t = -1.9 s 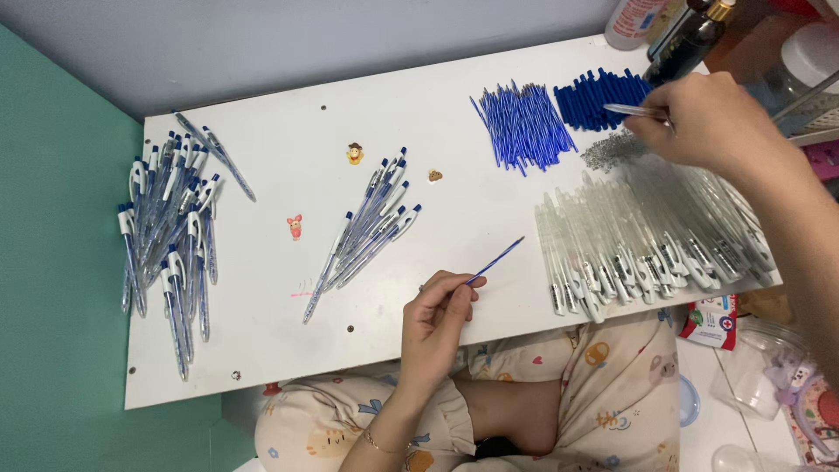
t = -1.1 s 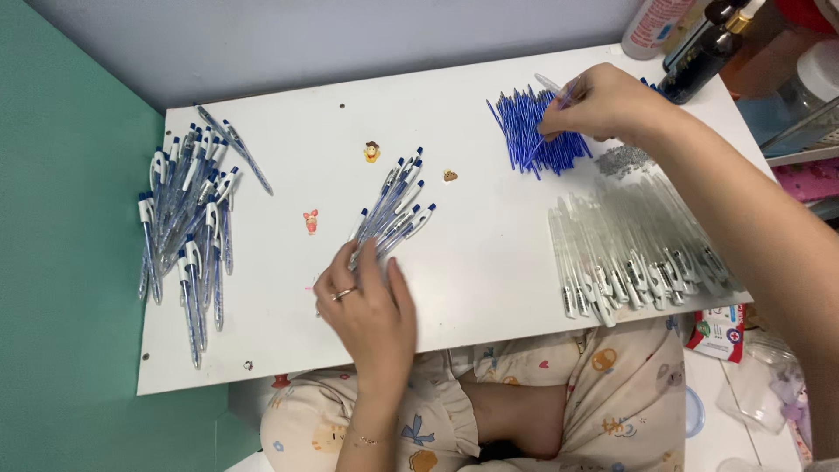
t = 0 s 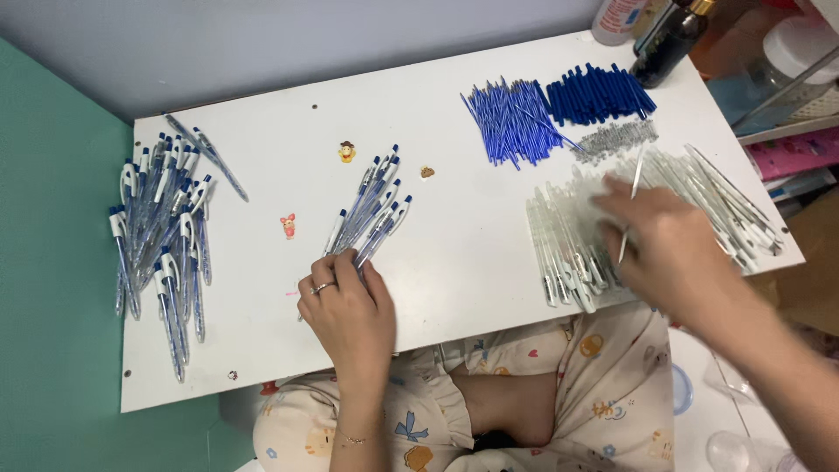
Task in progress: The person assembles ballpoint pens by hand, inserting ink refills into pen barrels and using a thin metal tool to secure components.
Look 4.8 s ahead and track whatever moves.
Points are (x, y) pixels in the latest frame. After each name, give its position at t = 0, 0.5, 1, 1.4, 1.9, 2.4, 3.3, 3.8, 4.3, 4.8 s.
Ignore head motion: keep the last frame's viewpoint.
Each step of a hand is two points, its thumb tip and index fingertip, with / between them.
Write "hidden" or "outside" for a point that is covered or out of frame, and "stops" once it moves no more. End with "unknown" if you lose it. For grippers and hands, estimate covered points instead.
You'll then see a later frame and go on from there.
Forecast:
thin metal tool: (631, 203) (613, 208) (557, 84) (562, 83) (567, 79) (562, 91) (572, 320) (546, 307) (548, 320) (585, 302)
clear pen with white clip: hidden hidden hidden hidden hidden hidden (436, 290) (462, 319) (468, 308) (507, 333)
dark blue pen plunger: hidden hidden hidden hidden hidden hidden (425, 241) (459, 264) (469, 251) (545, 287)
left hand: (364, 268)/(354, 255) (364, 270)/(352, 259) (365, 274)/(355, 265) (364, 274)/(353, 264) (365, 275)/(352, 263) (362, 273)/(352, 270) (435, 317)/(461, 306) (449, 346)/(492, 353) (457, 341)/(492, 349) (485, 347)/(516, 350)
right hand: (605, 229)/(591, 207) (588, 225)/(584, 222) (559, 106)/(545, 109) (557, 112)/(548, 107) (563, 103)/(553, 104) (560, 129)/(552, 128) (580, 319)/(547, 320) (537, 314)/(532, 308) (533, 316)/(548, 314) (551, 290)/(535, 285)

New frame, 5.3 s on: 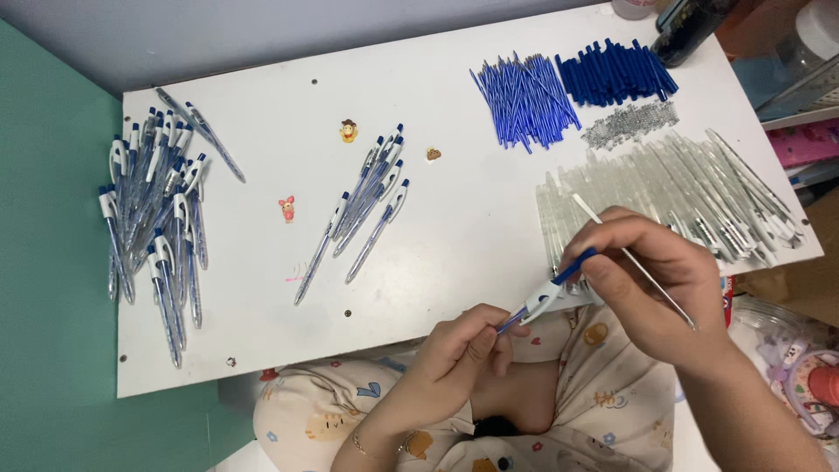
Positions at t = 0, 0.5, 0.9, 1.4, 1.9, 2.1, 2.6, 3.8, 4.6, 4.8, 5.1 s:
thin metal tool: (636, 262) (723, 206) (657, 57) (632, 160) (590, 325) (649, 280) (756, 262) hidden (546, 96) (544, 91) (585, 99)
clear pen with white clip: (519, 316) (505, 303) (478, 282) (467, 284) (512, 288) (595, 265) (672, 225) hidden hidden hidden hidden
dark blue pen plunger: (574, 266) (639, 195) (644, 50) hidden hidden hidden hidden hidden hidden hidden hidden
blue ink refill: hidden hidden hidden hidden hidden (507, 289) (502, 261) (506, 253) (508, 176) (508, 158) (509, 132)
left hand: (491, 328)/(521, 333) (489, 316)/(509, 319) (479, 299)/(482, 291) (474, 299)/(440, 228) (488, 294)/(485, 269) (500, 296)/(520, 291) (482, 283)/(502, 281) (501, 287)/(514, 290) (454, 135)/(464, 120) (443, 142)/(453, 117) (502, 134)/(497, 126)
right hand: (588, 264)/(574, 256) (676, 175)/(668, 176) (650, 45)/(648, 44) (673, 13)/(676, 20) (549, 303)/(539, 284) (621, 254)/(605, 247) (745, 201)/(736, 199) (532, 270)/(519, 243) (523, 86)/(532, 80) (521, 79)/(533, 85) (517, 138)/(509, 125)

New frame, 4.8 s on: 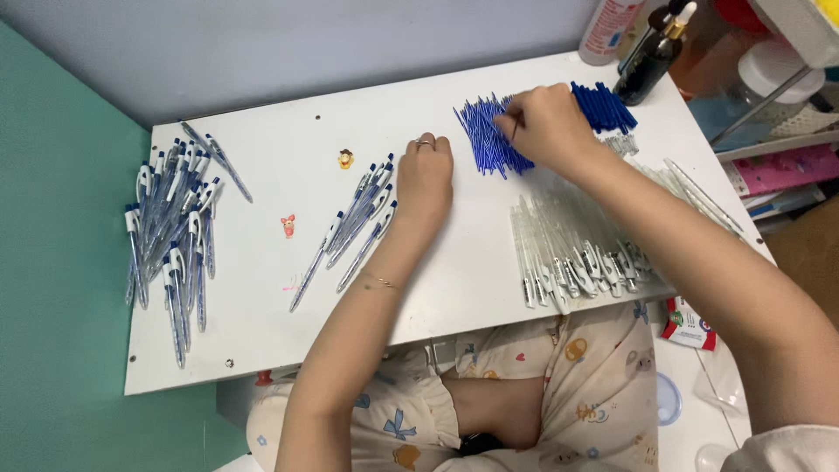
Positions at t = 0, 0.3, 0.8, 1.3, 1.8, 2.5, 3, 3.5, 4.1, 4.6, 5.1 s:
thin metal tool: (515, 127) (551, 134) (615, 147) (534, 199) (526, 140) (530, 221) (534, 315) (557, 344) (608, 331) (619, 342) (618, 123)
blue ink refill: (482, 184) (483, 161) (513, 148) (495, 176) (518, 153) hidden hidden hidden hidden hidden hidden
clear pen with white clip: (368, 246) (368, 246) hidden hidden hidden (436, 208) (445, 287) (463, 299) (505, 327) (494, 336) (454, 329)
dark blue pen plunger: hidden hidden hidden hidden hidden (449, 158) (444, 243) (473, 251) (550, 317) (533, 329) (621, 125)
left hand: (430, 170)/(439, 149) (477, 163)/(473, 156) (417, 169)/(406, 168) (380, 218)/(380, 203) (397, 182)/(385, 175) (445, 204)/(449, 148) (458, 304)/(464, 255) (474, 315)/(475, 272) (485, 347)/(523, 301) (488, 350)/(528, 325) (446, 308)/(466, 299)
right hand: (494, 116)/(506, 122) (484, 165)/(477, 154) (588, 148)/(595, 142) (511, 184)/(514, 174) (514, 137)/(519, 138) (539, 180)/(514, 178) (508, 306)/(509, 297) (523, 322)/(516, 317) (566, 310)/(553, 300) (563, 325)/(548, 316) (597, 107)/(597, 106)

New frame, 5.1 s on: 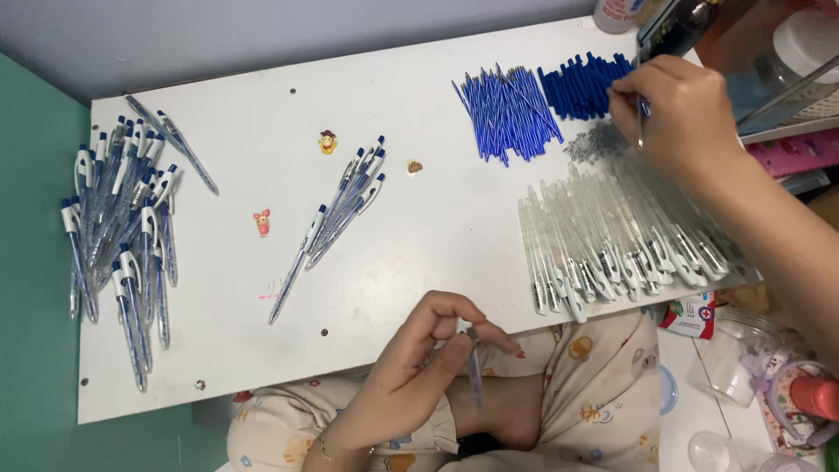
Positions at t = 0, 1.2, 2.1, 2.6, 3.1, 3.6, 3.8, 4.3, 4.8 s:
thin metal tool: (640, 105) (652, 253) (699, 209) (614, 229) (539, 247) (573, 149) (585, 113) (607, 163) (597, 196)
clear pen with white clip: (473, 367) (632, 219) (658, 164) (604, 134) (562, 110) (527, 91) (552, 93) (588, 184) hidden
blue ink refill: hidden (526, 299) (517, 273) (501, 259) (485, 227) (492, 102) (488, 117) stops
left hand: (461, 337)/(483, 324) (512, 308)/(535, 306) (503, 299)/(517, 297) (511, 304)/(507, 315) (489, 296)/(493, 281) (345, 256)/(340, 239) (338, 267)/(348, 248) (343, 249)/(347, 250) (343, 247)/(349, 249)
right hand: (617, 86)/(616, 85) (611, 229)/(586, 231) (608, 182)/(613, 174) (594, 138)/(625, 150) (493, 247)/(480, 247) (524, 108)/(535, 122) (548, 121)/(528, 127) (594, 213)/(581, 165) (585, 237)/(577, 216)

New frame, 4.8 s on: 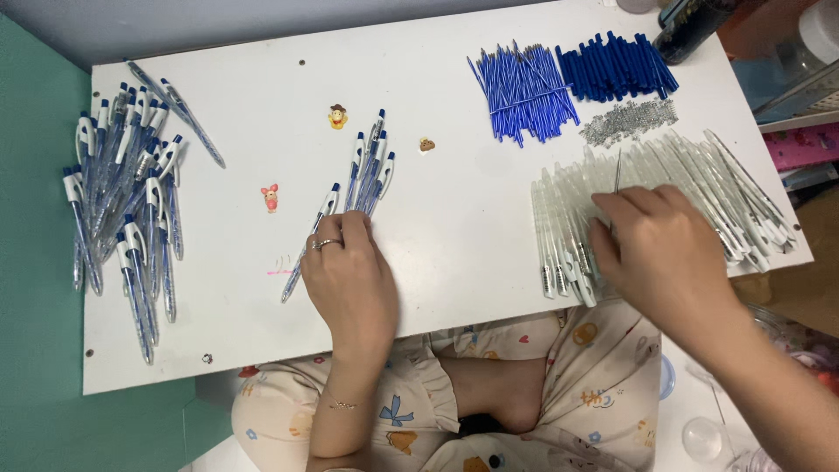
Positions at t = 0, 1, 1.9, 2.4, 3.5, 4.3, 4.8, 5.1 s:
thin metal tool: (617, 181) hidden (663, 336) (664, 348) (671, 371) (656, 393) stops
clear pen with white clip: hidden (404, 174) (541, 272) (547, 292) (551, 298) stops
dark blue pen plunger: hidden (418, 109) (563, 215) (577, 236) (581, 242) (586, 236) (588, 247) (584, 246)
left hand: (356, 226)/(362, 228) (395, 243)/(377, 278) (510, 335)/(549, 313) (513, 340)/(554, 320) (515, 353)/(552, 334) (515, 355)/(553, 333) (511, 360)/(554, 347) (516, 365)/(551, 341)
right hand: (602, 223)/(595, 201) (527, 73)/(551, 93) (629, 326)/(617, 314) (635, 335)/(620, 326) (631, 347)/(620, 345) (614, 341)/(611, 356) (616, 367)/(616, 375) (608, 361)/(610, 377)

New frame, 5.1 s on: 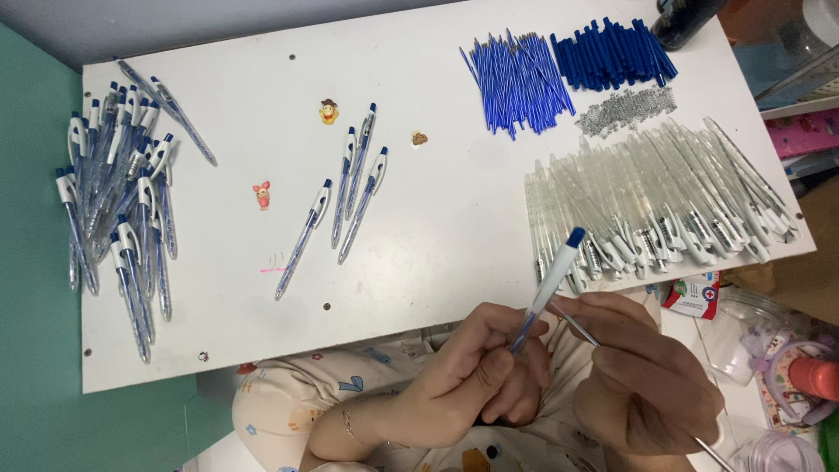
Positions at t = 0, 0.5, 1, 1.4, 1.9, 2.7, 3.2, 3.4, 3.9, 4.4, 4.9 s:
thin metal tool: (645, 391) (641, 394) (756, 337) (792, 361) hidden hidden (568, 399) (561, 390) (554, 372) (624, 400) (574, 104)
clear pen with white clip: (544, 295) (544, 293) (567, 320) (554, 338) (502, 282) (490, 269) (463, 327) (452, 319) (318, 292) hidden hidden
dark blue pen plunger: (575, 237) (577, 236) (632, 280) (663, 317) (660, 61) hidden hidden hidden hidden hidden hidden
blue ink refill: hidden hidden hidden hidden hidden hidden hidden hidden (481, 332) (516, 299) hidden
left hand: (506, 358)/(542, 333) (505, 354)/(540, 330) (512, 352)/(546, 336) (481, 358)/(533, 332) (463, 309)/(492, 295) (457, 289)/(474, 272) (446, 320)/(423, 289) (427, 305)/(418, 283) (265, 272)/(254, 250) (417, 277)/(420, 271) (421, 267)/(433, 261)
right hand: (600, 353)/(603, 369) (599, 359)/(603, 367) (707, 275)/(688, 274) (697, 293)/(699, 319) (647, 56)/(648, 51) (618, 110)/(620, 171) (515, 370)/(496, 353) (498, 363)/(483, 351) (506, 351)/(493, 338) (555, 341)/(554, 333) (569, 99)/(568, 115)

